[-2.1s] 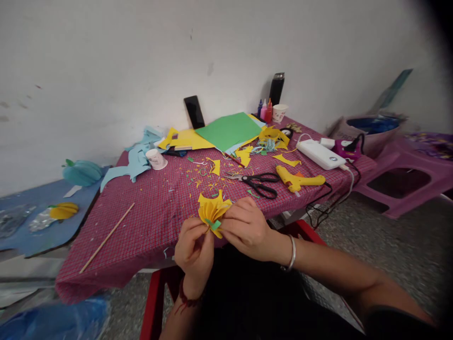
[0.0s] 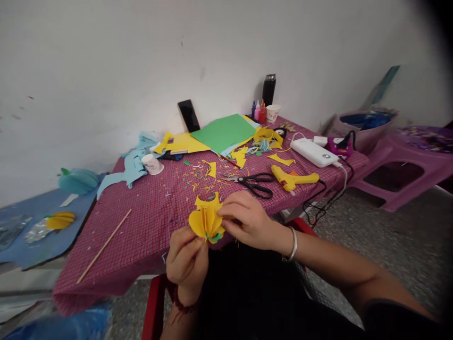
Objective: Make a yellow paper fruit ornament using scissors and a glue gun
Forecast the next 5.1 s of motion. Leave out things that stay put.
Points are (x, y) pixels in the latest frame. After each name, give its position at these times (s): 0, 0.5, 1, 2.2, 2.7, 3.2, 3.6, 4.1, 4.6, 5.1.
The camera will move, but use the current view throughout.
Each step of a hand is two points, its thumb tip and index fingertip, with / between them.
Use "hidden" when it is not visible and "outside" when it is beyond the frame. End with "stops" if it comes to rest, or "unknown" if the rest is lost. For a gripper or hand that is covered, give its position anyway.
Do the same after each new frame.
yellow paper fruit ornament with green leaf: (207, 225) (209, 226) (208, 226) (214, 224) (214, 222) (217, 224) (219, 235) (212, 233) (220, 240) (221, 247)
left hand: (202, 236)/(205, 244) (203, 236)/(207, 240) (200, 236)/(205, 244) (204, 236)/(210, 239) (206, 235)/(212, 241) (208, 236)/(215, 237) (211, 235)/(213, 237) (206, 227)/(203, 232) (209, 241)/(211, 239) (213, 245)/(218, 251)
right hand: (223, 217)/(219, 219) (217, 232)/(220, 239) (224, 220)/(218, 218) (224, 217)/(215, 209) (223, 214)/(213, 205) (224, 218)/(221, 220) (219, 234)/(217, 234) (214, 228)/(215, 226) (221, 233)/(221, 238) (221, 238)/(222, 243)

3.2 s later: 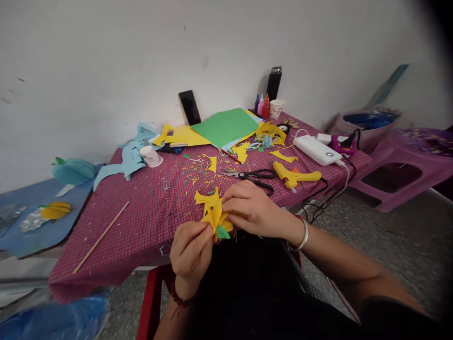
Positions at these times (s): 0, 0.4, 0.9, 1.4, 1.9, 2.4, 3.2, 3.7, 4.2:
yellow paper fruit ornament with green leaf: (217, 219) (220, 230) (212, 228) (221, 235) (221, 242) (214, 245) (217, 241) (222, 261) (220, 239)
left hand: (208, 230)/(215, 232) (211, 229)/(213, 231) (206, 222)/(203, 227) (209, 236)/(212, 234) (213, 240)/(219, 246) (202, 231)/(205, 211) (211, 236)/(215, 238) (218, 243)/(217, 259) (209, 221)/(213, 222)
right hand: (225, 213)/(221, 215) (220, 229)/(217, 229) (214, 223)/(215, 221) (221, 228)/(222, 233) (221, 234)/(222, 238) (222, 235)/(221, 243) (219, 232)/(221, 237) (223, 243)/(231, 243) (216, 227)/(225, 227)

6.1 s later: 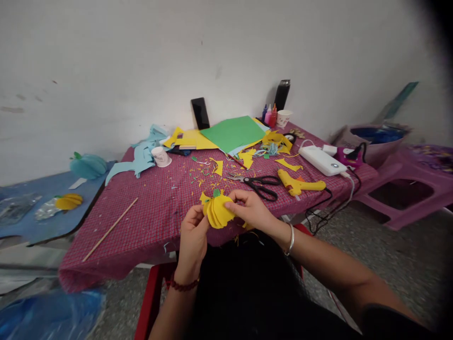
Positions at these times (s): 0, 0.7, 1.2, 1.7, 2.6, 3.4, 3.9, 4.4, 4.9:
yellow paper fruit ornament with green leaf: (219, 211) (219, 211) (219, 211) (210, 209) (210, 211) (203, 221) (213, 221) (214, 223) (223, 233)
left hand: (213, 212)/(209, 209) (210, 215)/(212, 218) (216, 212)/(212, 211) (213, 213)/(208, 203) (211, 218)/(203, 209) (195, 219)/(198, 211) (209, 231)/(206, 234) (204, 233)/(211, 239) (208, 240)/(213, 255)
right hand: (224, 204)/(231, 208) (223, 204)/(230, 209) (226, 202)/(233, 210) (226, 209)/(227, 212) (224, 210)/(228, 214) (230, 216)/(230, 216) (227, 217)/(230, 221) (226, 224)/(225, 229) (241, 216)/(227, 209)

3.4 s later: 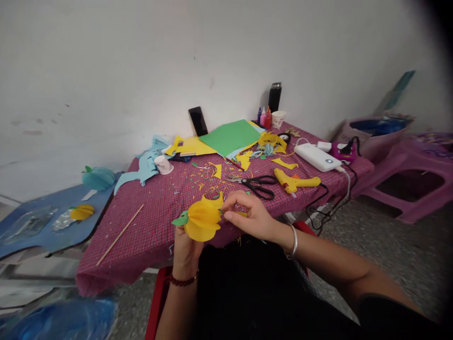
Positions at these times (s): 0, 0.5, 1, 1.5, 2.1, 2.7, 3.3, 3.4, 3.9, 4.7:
yellow paper fruit ornament with green leaf: (201, 220) (211, 220) (211, 221) (219, 230) (227, 233) (221, 231) (226, 238) stops
left hand: (194, 219)/(197, 212) (207, 230)/(205, 233) (203, 232)/(209, 236) (206, 237)/(211, 250) (215, 241)/(219, 253) (210, 240)/(215, 249) (218, 239)/(221, 249) (219, 240)/(222, 249) (203, 240)/(201, 229) (217, 235)/(222, 239)
right hand: (225, 214)/(225, 214) (222, 215)/(226, 220) (222, 221)/(221, 226) (233, 213)/(221, 207) (232, 220)/(223, 215) (231, 218)/(222, 215) (230, 228)/(234, 232) (229, 227)/(234, 233) (231, 224)/(226, 233) (226, 227)/(221, 231)

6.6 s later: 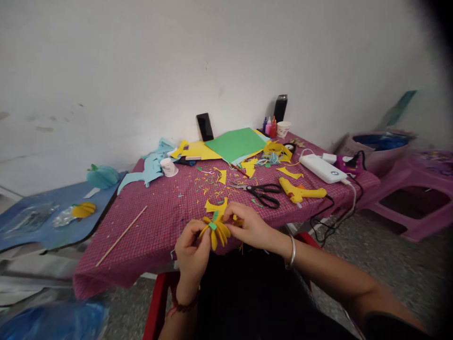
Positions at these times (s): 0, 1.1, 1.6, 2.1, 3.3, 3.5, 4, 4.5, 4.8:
yellow paper fruit ornament with green leaf: (215, 230) (220, 238) (219, 232) (219, 232) (226, 217) (227, 217) (196, 181) (135, 193) (131, 204)
left hand: (208, 228)/(208, 231) (206, 216)/(203, 234) (194, 214)/(207, 219) (208, 219)/(211, 218) (204, 222)/(205, 223) (217, 224)/(215, 224) (192, 182)/(189, 185) (128, 196)/(126, 201) (128, 205)/(126, 208)
right hand: (226, 225)/(227, 225) (225, 232)/(225, 230) (224, 227)/(225, 222) (226, 227)/(225, 223) (227, 210)/(232, 208) (226, 208)/(232, 208) (198, 185)/(202, 181) (139, 191)/(140, 192) (141, 201)/(136, 200)

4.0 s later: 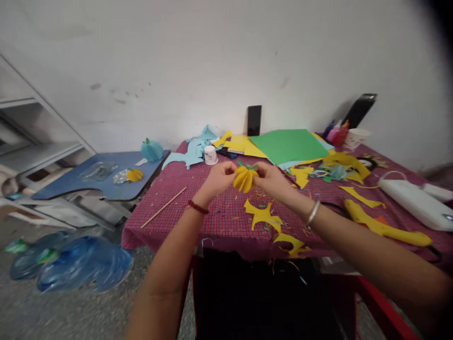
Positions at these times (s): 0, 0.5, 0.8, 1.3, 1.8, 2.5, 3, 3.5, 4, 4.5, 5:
yellow paper fruit ornament with green leaf: (245, 178) (178, 172) (172, 181) (173, 181) (174, 180) (181, 174) (199, 177) (168, 177) (170, 184) (166, 185) (166, 184)
left hand: (240, 177)/(237, 180) (173, 173)/(170, 178) (170, 181)/(168, 184) (159, 183)/(160, 181) (165, 182)/(166, 180) (176, 173)/(172, 183) (200, 177)/(194, 181) (161, 178)/(164, 180) (164, 186)/(165, 187) (163, 188)/(164, 189) (162, 187)/(165, 184)
right hand: (245, 182)/(251, 179) (180, 171)/(181, 172) (180, 180)/(176, 179) (185, 181)/(179, 179) (180, 180)/(180, 180) (185, 172)/(186, 174) (204, 175)/(208, 175) (178, 177)/(175, 178) (177, 184)/(177, 186) (174, 181)/(168, 176) (173, 180)/(169, 181)

